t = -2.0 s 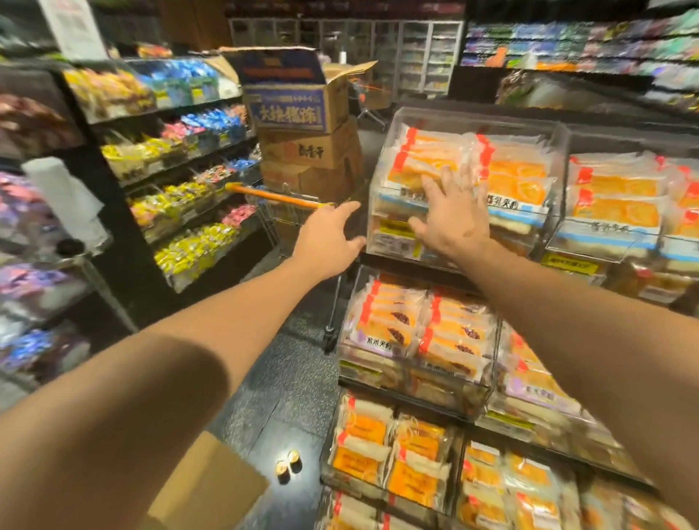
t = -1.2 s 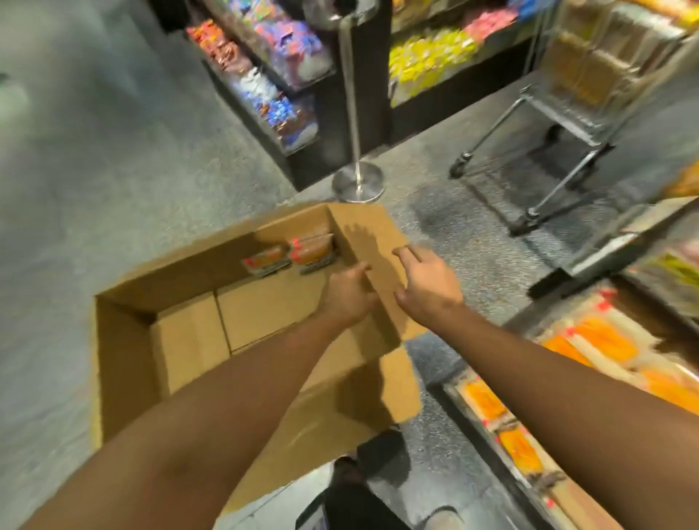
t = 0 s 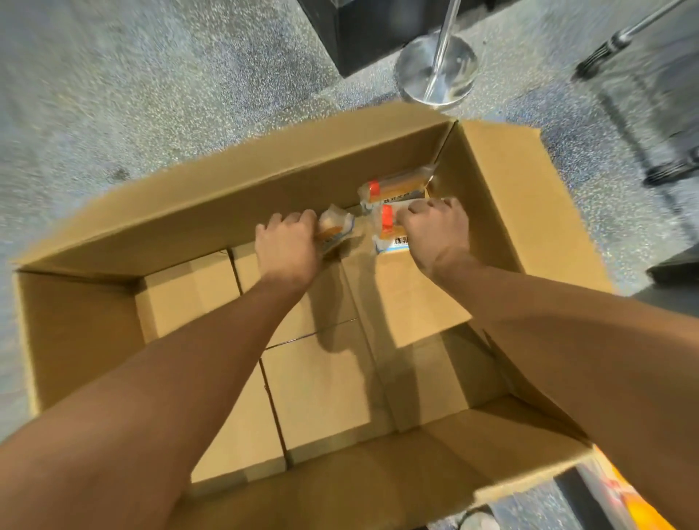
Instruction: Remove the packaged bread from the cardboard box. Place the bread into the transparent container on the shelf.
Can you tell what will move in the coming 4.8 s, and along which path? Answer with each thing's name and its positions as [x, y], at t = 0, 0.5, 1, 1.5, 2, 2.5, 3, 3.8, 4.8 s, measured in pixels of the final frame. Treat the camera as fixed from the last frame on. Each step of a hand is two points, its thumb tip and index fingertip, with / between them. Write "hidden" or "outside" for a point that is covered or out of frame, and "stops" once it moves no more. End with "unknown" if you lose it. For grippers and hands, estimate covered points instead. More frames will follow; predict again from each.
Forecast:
packaged bread with blue label: [331, 227] [463, 220] hidden hidden hidden hidden hidden hidden hidden
packaged bread with blue label: [394, 226] [544, 268] hidden hidden hidden hidden hidden hidden hidden
left hand: [311, 239]/[309, 229] [406, 234]/[408, 209] unknown
right hand: [420, 222]/[406, 212] [532, 286]/[539, 241] unknown

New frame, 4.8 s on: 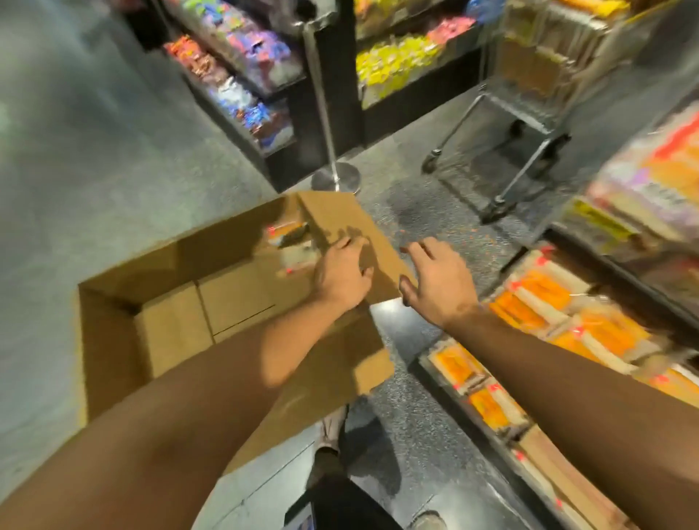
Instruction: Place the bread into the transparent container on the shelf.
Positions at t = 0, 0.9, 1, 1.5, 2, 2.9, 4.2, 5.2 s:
packaged bread with blue label: [287, 231] [288, 224] [287, 227] [272, 235] [326, 198] hidden hidden hidden
packaged bread with blue label: [298, 258] [286, 255] [285, 257] [285, 265] [334, 255] hidden hidden hidden
left hand: [370, 268]/[367, 244] [278, 241]/[281, 224] [277, 241]/[278, 229] [261, 241]/[263, 238] [301, 203]/[315, 192] unknown
right hand: [406, 282]/[408, 256] [294, 275]/[294, 247] [299, 274]/[294, 250] [293, 273]/[297, 268] [341, 248]/[351, 249] unknown

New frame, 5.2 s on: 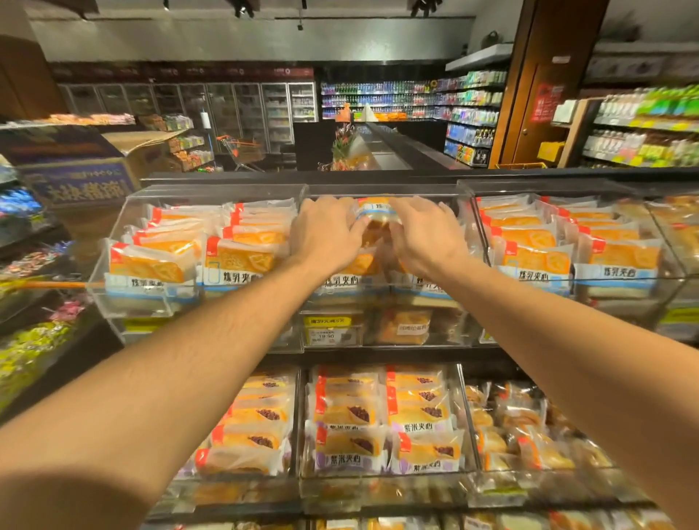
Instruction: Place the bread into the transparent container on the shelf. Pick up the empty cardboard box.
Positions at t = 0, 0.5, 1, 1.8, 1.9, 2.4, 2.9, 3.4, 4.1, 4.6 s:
packaged bread with blue label: [375, 211] [403, 260] hidden hidden hidden hidden hidden hidden hidden hidden
left hand: [366, 215]/[350, 211] [222, 453]/[197, 417] unknown
right hand: [395, 222]/[393, 204] [283, 494]/[289, 416] outside outside outside unknown

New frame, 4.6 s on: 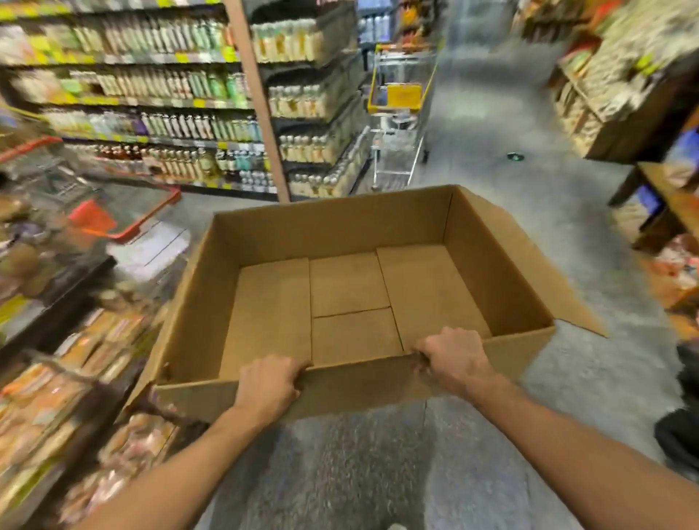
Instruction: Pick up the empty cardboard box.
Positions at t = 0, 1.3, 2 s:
open cardboard box: [352, 304] [438, 147] [427, 223]
left hand: [301, 382]/[311, 362] [410, 182]/[412, 184] [397, 253]/[403, 250]
right hand: [408, 364]/[411, 355] [455, 186]/[451, 188] [439, 254]/[437, 254]

